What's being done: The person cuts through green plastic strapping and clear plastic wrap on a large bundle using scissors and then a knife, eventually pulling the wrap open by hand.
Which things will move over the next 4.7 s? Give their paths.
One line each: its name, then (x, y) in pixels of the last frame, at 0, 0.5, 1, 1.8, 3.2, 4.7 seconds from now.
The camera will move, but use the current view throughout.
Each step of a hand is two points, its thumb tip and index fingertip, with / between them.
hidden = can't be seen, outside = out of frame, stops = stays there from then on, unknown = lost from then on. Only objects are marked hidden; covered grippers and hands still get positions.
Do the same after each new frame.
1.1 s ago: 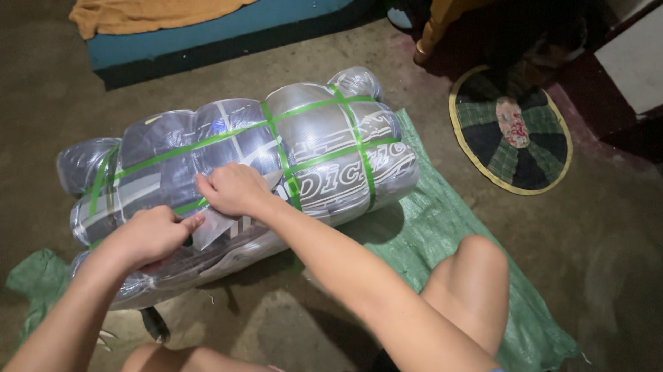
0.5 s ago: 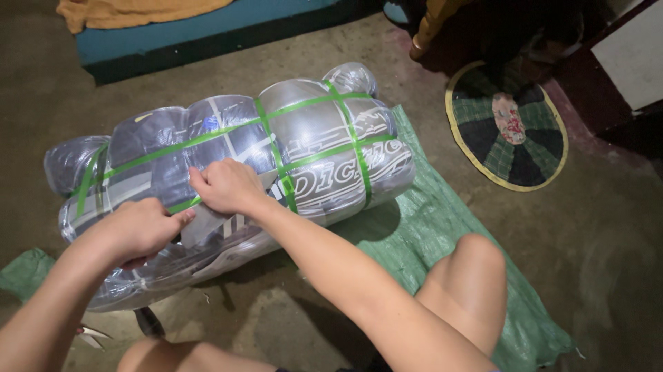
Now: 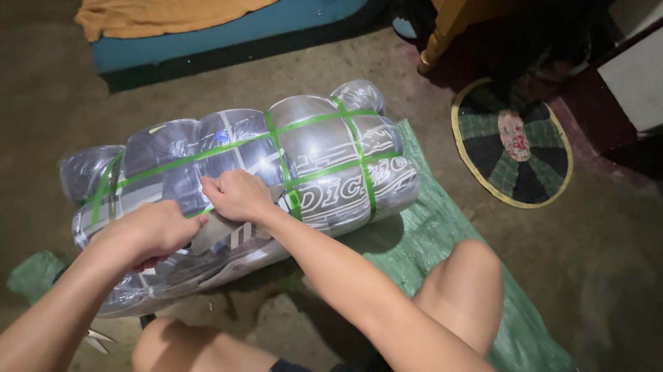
large kitchen knife with black handle: (205, 234) (206, 235) (211, 231) (208, 225) (214, 233) (205, 218)
left hand: (205, 218)/(163, 256) (204, 217)/(167, 252) (211, 212)/(173, 249) (208, 204)/(173, 229) (216, 214)/(190, 240) (205, 203)/(176, 227)
right hand: (202, 182)/(220, 201) (203, 180)/(219, 201) (207, 180)/(227, 201) (211, 177)/(226, 193) (222, 188)/(240, 202) (335, 135)/(331, 113)

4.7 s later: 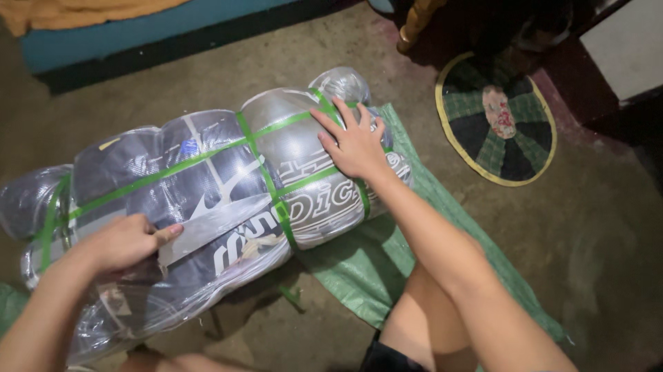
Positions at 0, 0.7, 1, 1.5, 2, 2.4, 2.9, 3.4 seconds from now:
large kitchen knife with black handle: (178, 242) (170, 218) (180, 220) (216, 262) (226, 265) (248, 266) (265, 255) (267, 256)
left hand: (177, 226)/(144, 255) (155, 194)/(138, 221) (161, 195)/(145, 223) (217, 256)/(190, 282) (218, 251)/(215, 271) (235, 258)/(234, 275) (259, 255)/(260, 277) (261, 258)/(273, 259)
right hand: (320, 137)/(313, 113) (315, 137)/(310, 112) (317, 137)/(311, 112) (317, 132)/(311, 108) (317, 132)/(310, 108) (316, 131)/(310, 106) (315, 132)/(309, 107) (309, 130)/(301, 106)

